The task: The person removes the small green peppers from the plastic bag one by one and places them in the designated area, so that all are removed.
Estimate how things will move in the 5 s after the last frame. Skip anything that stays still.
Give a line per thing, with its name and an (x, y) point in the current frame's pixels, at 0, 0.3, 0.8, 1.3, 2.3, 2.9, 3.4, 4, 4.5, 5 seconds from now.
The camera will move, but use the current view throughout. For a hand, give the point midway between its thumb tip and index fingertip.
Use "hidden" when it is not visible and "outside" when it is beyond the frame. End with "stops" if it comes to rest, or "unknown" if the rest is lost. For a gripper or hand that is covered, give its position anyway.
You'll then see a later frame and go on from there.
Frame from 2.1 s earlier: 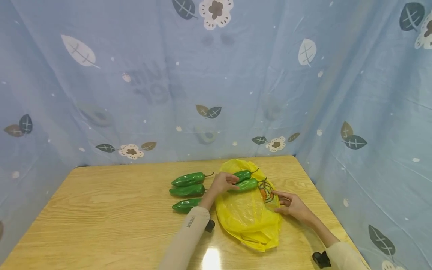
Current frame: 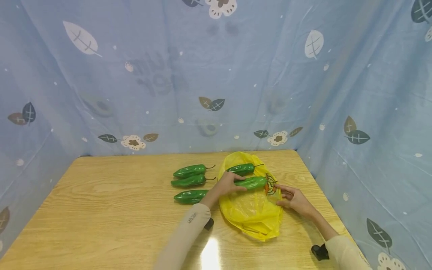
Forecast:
light green pepper: (251, 183) (250, 182) (240, 184) (224, 192) (196, 205) (189, 208) (191, 213) (190, 218) (191, 217) (190, 214)
left hand: (249, 185) (248, 185) (238, 187) (221, 195) (190, 209) (184, 212) (186, 215) (185, 218) (186, 218) (185, 212)

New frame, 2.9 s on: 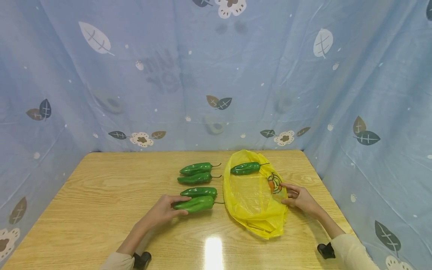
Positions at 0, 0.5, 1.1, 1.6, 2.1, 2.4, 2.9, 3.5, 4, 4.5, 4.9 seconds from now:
light green pepper: (196, 204) (198, 209) (197, 214) (198, 213) stops
left hand: (190, 209) (192, 211) (191, 215) (193, 214) (191, 208) (196, 187) (213, 173) (243, 169) (249, 165) (246, 162) (244, 165)

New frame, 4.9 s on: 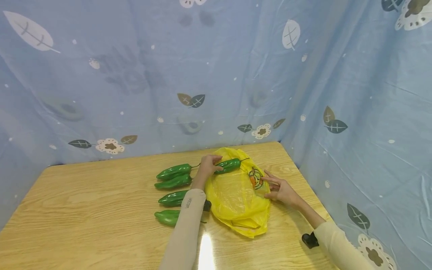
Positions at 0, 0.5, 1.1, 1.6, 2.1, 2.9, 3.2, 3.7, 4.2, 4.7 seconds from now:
dark green pepper: (227, 166) (228, 165) (228, 167) (229, 164) (224, 168) (197, 184) (188, 201) (181, 221) (181, 229) (183, 238)
left hand: (224, 163) (225, 165) (224, 169) (225, 167) (221, 170) (191, 187) (183, 204) (177, 222) (177, 231) (179, 239)

